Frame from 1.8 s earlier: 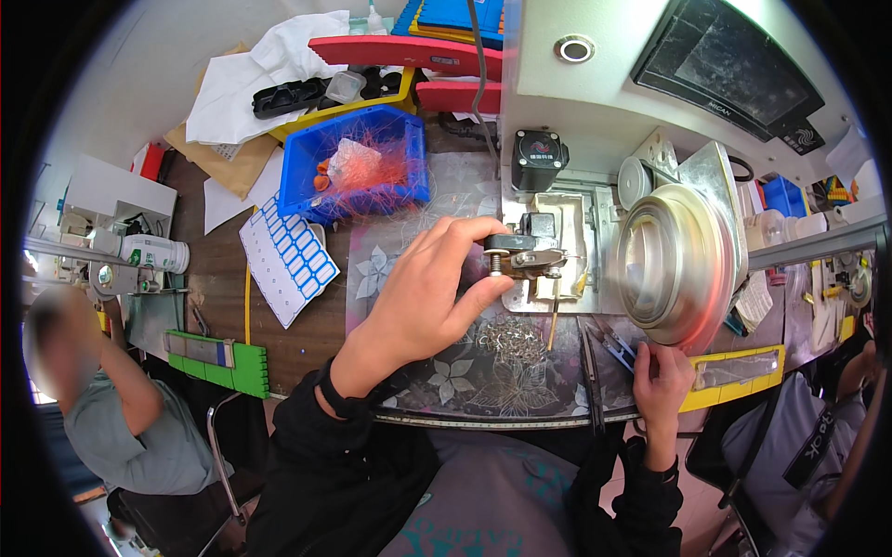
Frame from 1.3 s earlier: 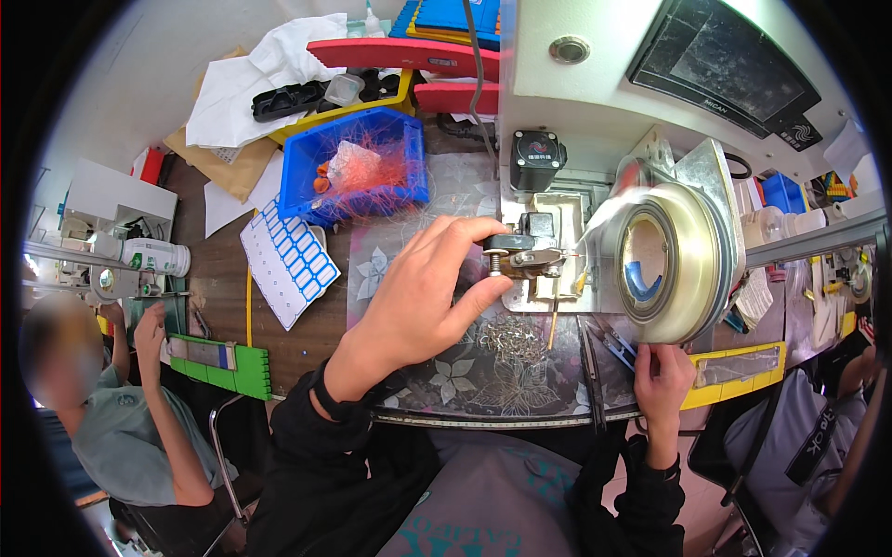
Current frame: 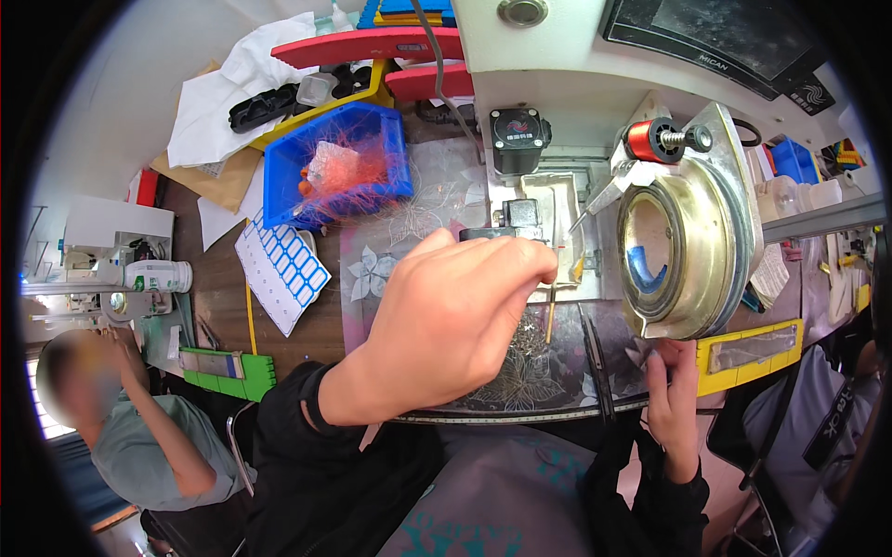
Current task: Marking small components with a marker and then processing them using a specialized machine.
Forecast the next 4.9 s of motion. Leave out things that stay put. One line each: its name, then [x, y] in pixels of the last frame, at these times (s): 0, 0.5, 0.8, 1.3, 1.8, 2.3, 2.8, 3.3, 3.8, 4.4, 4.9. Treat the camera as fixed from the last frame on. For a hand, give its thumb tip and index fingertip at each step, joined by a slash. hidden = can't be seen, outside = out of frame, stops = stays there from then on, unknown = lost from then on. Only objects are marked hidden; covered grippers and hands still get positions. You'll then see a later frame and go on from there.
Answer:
blue thread snips: [644, 359] [572, 339] [573, 312] [567, 292] [544, 343] [600, 358] [645, 343] [651, 351] stops
yellow clamp lever: hidden hidden hidden hidden hidden hidden hidden hidden [531, 261] [527, 261] [513, 266]
left hand: [516, 286]/[535, 281] [520, 287]/[537, 281] [518, 290]/[539, 282] [520, 289]/[537, 284] [431, 223]/[434, 191] [289, 147]/[276, 102] [409, 251]/[410, 187] [505, 270]/[509, 214] [500, 268]/[502, 218] [500, 271]/[505, 219] [477, 261]/[499, 199]
right hand: [645, 361]/[651, 342] [585, 327]/[545, 356] [599, 284]/[542, 329] [590, 268]/[545, 316] [553, 319]/[532, 365] [602, 369]/[600, 368] [633, 348]/[645, 326] [543, 369]/[543, 347] [566, 252]/[577, 242] [565, 250]/[584, 242] [570, 256]/[586, 250]

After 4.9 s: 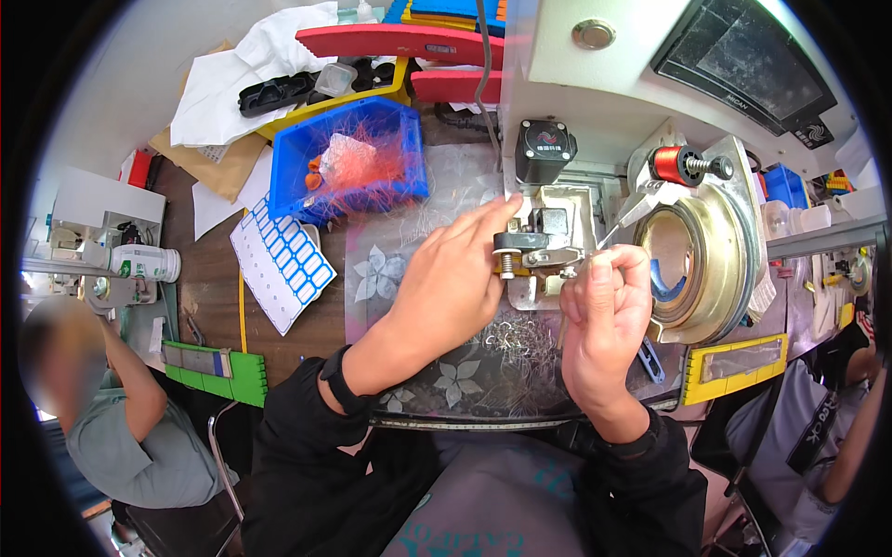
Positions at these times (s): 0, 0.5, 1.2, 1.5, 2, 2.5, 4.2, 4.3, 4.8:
small metal hook with thin line: [587, 255] [586, 357] [576, 356] [582, 356] [579, 355] [585, 350] stops
yellow clamp lever: [527, 273] [482, 261] stops
left hand: [491, 267]/[518, 207] [493, 332]/[513, 288] [550, 355]/[549, 350] [549, 348]/[556, 347] [553, 344]/[555, 337] [560, 343]/[563, 338] [577, 347]/[571, 335] stops
right hand: [592, 265]/[605, 260] [581, 355]/[599, 342] [562, 357]/[574, 348] [576, 407]/[586, 398] [823, 246]/[826, 245] [799, 223]/[807, 214] [673, 509]/[731, 355] [673, 507]/[731, 354] [666, 502]/[724, 364]

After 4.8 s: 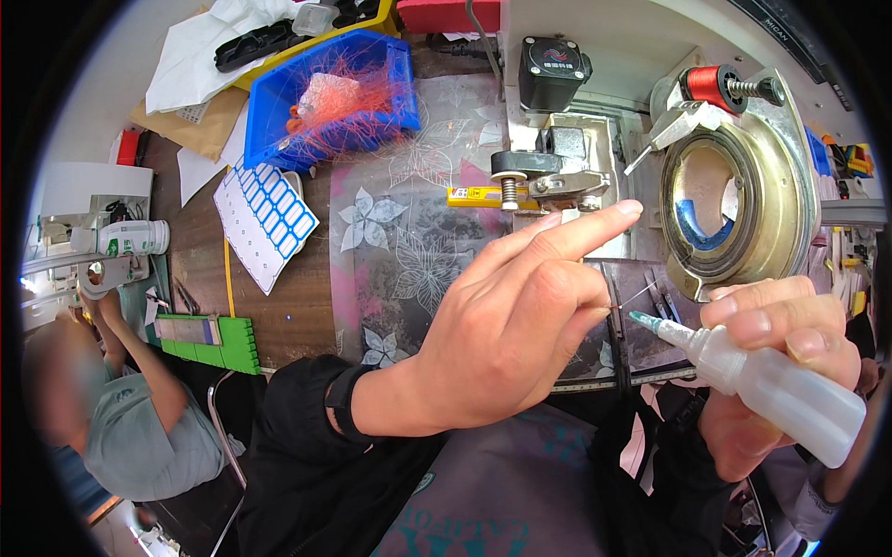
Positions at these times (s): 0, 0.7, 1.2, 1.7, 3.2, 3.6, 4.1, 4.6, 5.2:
black utility knife: [617, 341] [617, 341] [617, 341] [617, 341] [694, 348] [694, 417] [673, 416] [633, 420] [624, 421]
translucent needle-tip bottle: [767, 386] [795, 365] hidden hidden hidden hidden hidden hidden hidden
small metal hook with thin line: [615, 306] [591, 310] hidden hidden [614, 302] stops
left hand: [600, 303]/[592, 287] [576, 304]/[577, 289] [552, 290]/[552, 286] [554, 287]/[560, 281] [588, 297]/[587, 284] [596, 303]/[588, 284] stops
right hand: [696, 508]/[795, 341] [787, 404]/[799, 326] unknown

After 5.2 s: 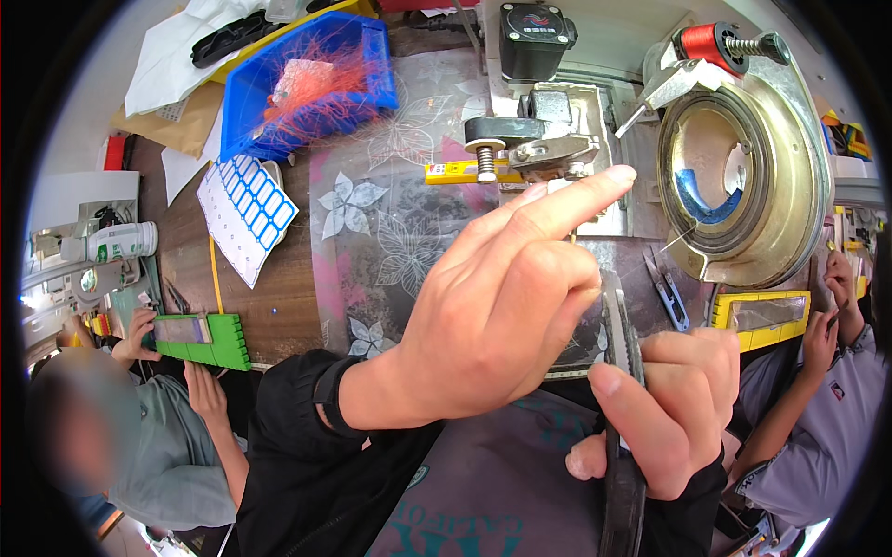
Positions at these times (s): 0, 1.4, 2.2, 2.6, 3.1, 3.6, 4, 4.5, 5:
black utility knife: [623, 415] [663, 428] [619, 333] stops
small metal hook with thin line: [605, 284] [616, 297] [628, 295] [649, 302] [648, 292] [648, 294] [655, 295] [589, 137] [687, 175]
left hand: [587, 283]/[576, 265] [596, 295]/[581, 280] [599, 286]/[593, 275] [614, 291]/[619, 284] [615, 286]/[624, 275] [612, 282]/[631, 274] [615, 281]/[635, 273] [550, 137]/[557, 124] [638, 152]/[641, 141]
right hand: [546, 463]/[605, 367] [620, 481]/[650, 420] [630, 330]/[618, 302] [639, 320]/[664, 295] [658, 299]/[657, 289] [635, 308]/[653, 274] [629, 327]/[675, 258] [687, 320]/[728, 293] [742, 201]/[746, 169]

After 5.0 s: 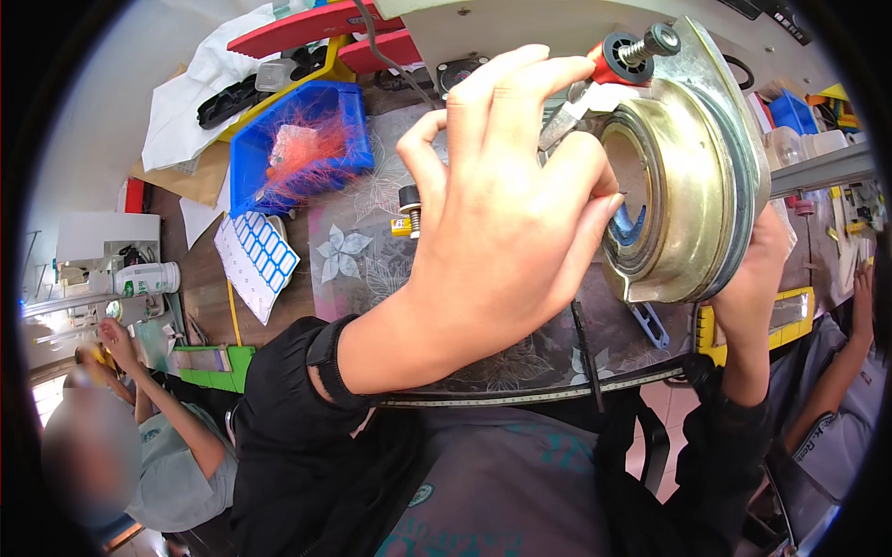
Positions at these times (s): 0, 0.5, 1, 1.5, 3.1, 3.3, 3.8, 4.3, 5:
left hand: [573, 183]/[568, 174] [598, 187]/[593, 158] [612, 178]/[599, 147] [616, 191]/[603, 155] [669, 430]/[719, 432] [672, 375]/[729, 328] [662, 367]/[720, 317] [674, 364]/[721, 315] [668, 370]/[719, 325]
right hand: [699, 210]/[701, 175] [664, 257]/[664, 160] [667, 240]/[657, 157] [664, 218]/[653, 160] unknown

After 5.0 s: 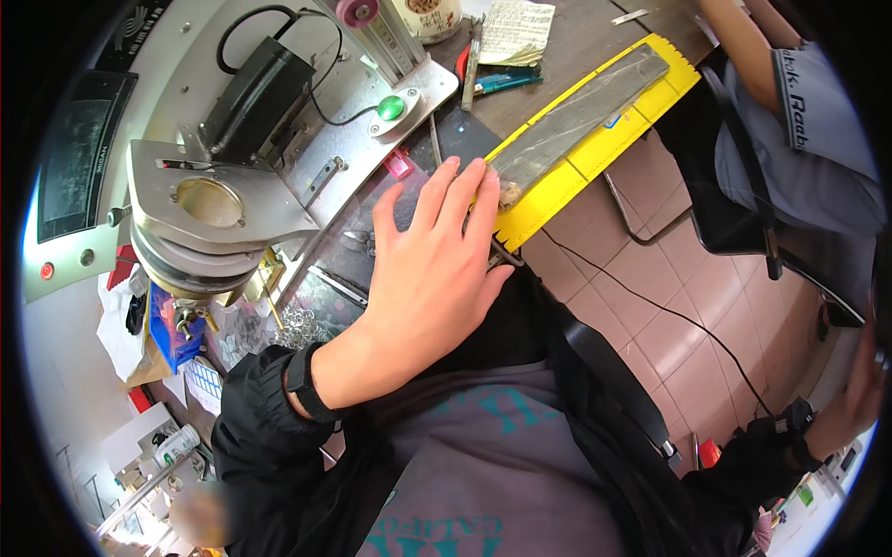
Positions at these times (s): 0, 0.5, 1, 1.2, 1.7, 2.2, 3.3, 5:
left hand: [494, 269]/[496, 183] [484, 355]/[502, 316] [455, 364]/[465, 322] [462, 361]/[475, 318] [467, 343]/[498, 292] [455, 318]/[504, 252] [444, 326]/[497, 259] [356, 410]/[345, 398]

